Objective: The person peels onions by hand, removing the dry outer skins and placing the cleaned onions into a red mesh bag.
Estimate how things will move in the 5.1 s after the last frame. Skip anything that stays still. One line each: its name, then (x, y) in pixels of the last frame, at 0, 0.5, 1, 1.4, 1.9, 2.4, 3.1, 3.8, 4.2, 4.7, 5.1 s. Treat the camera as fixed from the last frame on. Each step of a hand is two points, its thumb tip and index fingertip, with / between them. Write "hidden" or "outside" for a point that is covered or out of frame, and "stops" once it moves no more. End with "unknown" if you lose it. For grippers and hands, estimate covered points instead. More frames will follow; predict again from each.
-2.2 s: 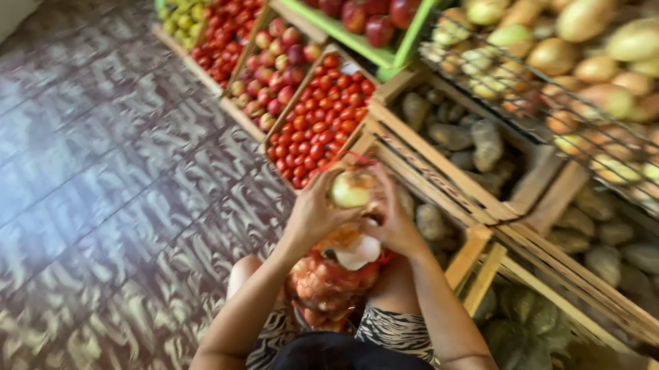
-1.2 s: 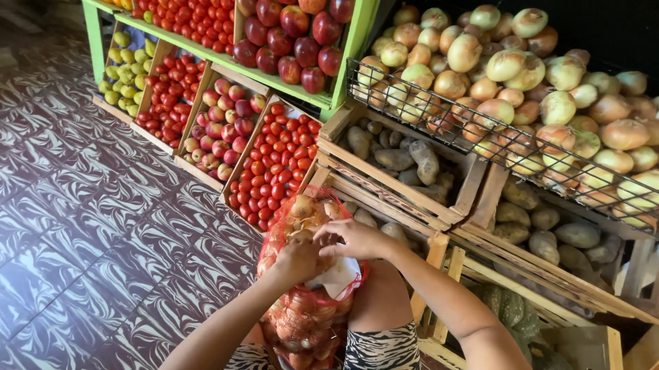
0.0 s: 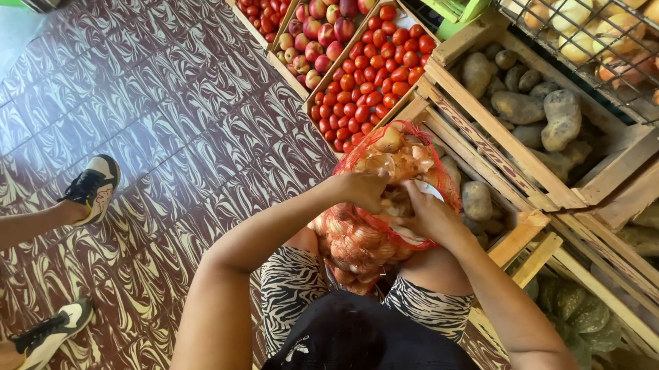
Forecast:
golden oval onion: (394, 198) (389, 164) (432, 164) outside outside outside outside outside outside outside hidden
golden brown onion: hidden hidden hidden hidden hidden (398, 162) (416, 183) (437, 173) hidden hidden hidden
left hand: (383, 219)/(382, 184) (395, 188)/(401, 147) (386, 191)/(397, 160) (361, 206)/(354, 192) (364, 202)/(359, 170) (390, 185)/(391, 139) (406, 187)/(405, 155) (406, 191)/(407, 164) (380, 221)/(370, 213) (381, 209)/(377, 198) (361, 202)/(361, 179)
right hand: (402, 226)/(401, 189) (413, 181)/(405, 162) (408, 176)/(425, 148) outside (407, 175)/(404, 146) (401, 170)/(410, 139) (407, 189)/(422, 181) (439, 180)/(453, 140) (624, 24)/outside (399, 212)/(397, 199) (401, 221)/(396, 210)

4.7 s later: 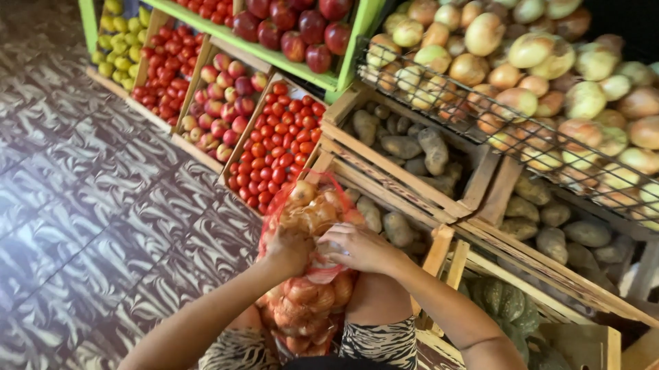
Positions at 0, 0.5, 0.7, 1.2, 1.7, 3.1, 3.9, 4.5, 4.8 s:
large yellow-green onion: hidden hidden hidden (316, 228) (306, 227) (306, 228) (305, 216) (325, 214) (331, 209)
left hand: (315, 258)/(310, 248) (295, 256)/(290, 234) (303, 251)/(291, 226) (315, 259)/(310, 211) (309, 236)/(300, 209) (307, 206)/(304, 204) (297, 210)/(295, 191) (319, 217)/(313, 192) (316, 212)/(309, 203)
right hand: (327, 258)/(322, 246) (331, 265)/(325, 256) (311, 243)/(305, 228) (309, 254)/(308, 210) (318, 242)/(316, 214) (317, 226)/(316, 218) (355, 197)/(355, 198) (323, 236)/(329, 192) (321, 236)/(335, 193)

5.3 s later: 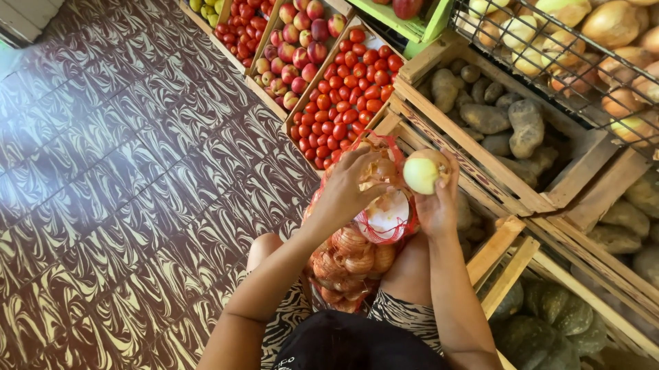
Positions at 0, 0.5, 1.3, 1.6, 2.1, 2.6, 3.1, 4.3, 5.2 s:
large yellow-green onion: (425, 172) (382, 187) (371, 190) (367, 187) (379, 185) (378, 201) (366, 193) (365, 190) (368, 187)
left hand: (387, 195)/(381, 157) (383, 208)/(364, 159) (369, 215)/(374, 174) (368, 212)/(355, 167) (366, 179)/(367, 165) (378, 199)/(381, 177) (362, 187)/(368, 165) (373, 183)/(376, 165) (373, 186)/(374, 166)
right hand: (440, 179)/(443, 152) (411, 174)/(407, 161) (396, 194)/(391, 177) (406, 187)/(406, 185) (374, 213)/(394, 168) (365, 226)/(398, 203) (389, 208)/(391, 181) (376, 210)/(382, 189) (371, 210)/(391, 189)

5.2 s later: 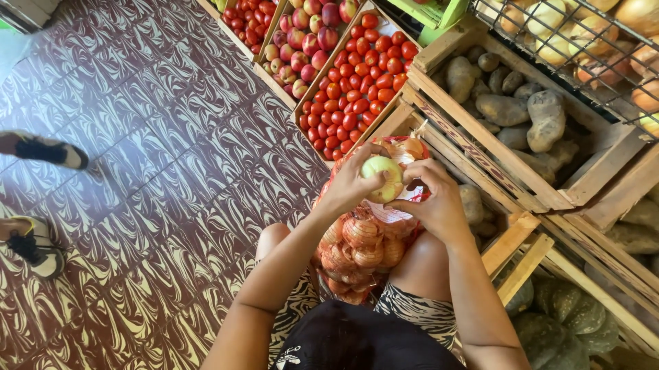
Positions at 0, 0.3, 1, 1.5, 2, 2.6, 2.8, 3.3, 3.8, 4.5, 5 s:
red mesh bag of onions: (366, 226) (366, 226) (366, 226) (366, 226) (366, 226) (371, 222) (368, 221) (367, 224) (350, 248) (363, 232) (363, 239)
large yellow-green onion: (382, 179) (380, 169) (386, 170) (384, 177) (407, 176) outside hidden hidden hidden hidden hidden
left hand: (387, 178)/(388, 157) (380, 157)/(382, 143) (386, 157)/(386, 148) (388, 165)/(386, 154) (400, 164)/(400, 154) (349, 165)/(364, 163) (355, 162)/(365, 168) (316, 236)/(321, 248) (274, 299)/(284, 305) (328, 224)/(317, 175) (306, 199)/(311, 202)
right hand: (384, 203)/(405, 182) (386, 193)/(397, 188) (383, 195)/(406, 156) (380, 201)/(403, 174) (395, 209)/(417, 156) outside (495, 122)/(508, 103) (422, 199)/(422, 181) (416, 266)/(400, 215) (405, 258)/(401, 235) (425, 243)/(417, 247)

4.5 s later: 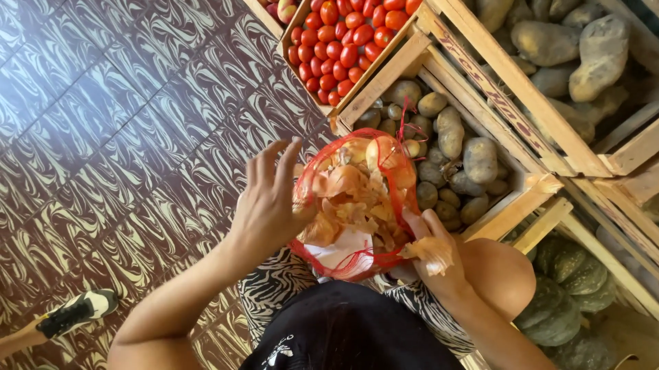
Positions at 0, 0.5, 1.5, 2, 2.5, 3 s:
red mesh bag of onions: (355, 208) (355, 222) (367, 207) (363, 224) (364, 207) (366, 212)
small pale onion: hidden hidden hidden hidden (422, 139) (513, 166)
left hand: (313, 204)/(298, 145) (286, 175)/(291, 181) (445, 307)/(456, 278) (363, 233)/(360, 220) (408, 193)/(401, 153) (397, 210)/(411, 175)
right hand: (403, 243)/(400, 213) (428, 227)/(417, 229) (450, 238)/(451, 201) (472, 173)/(473, 154) (408, 144)/(416, 136) (517, 142)/(512, 144)

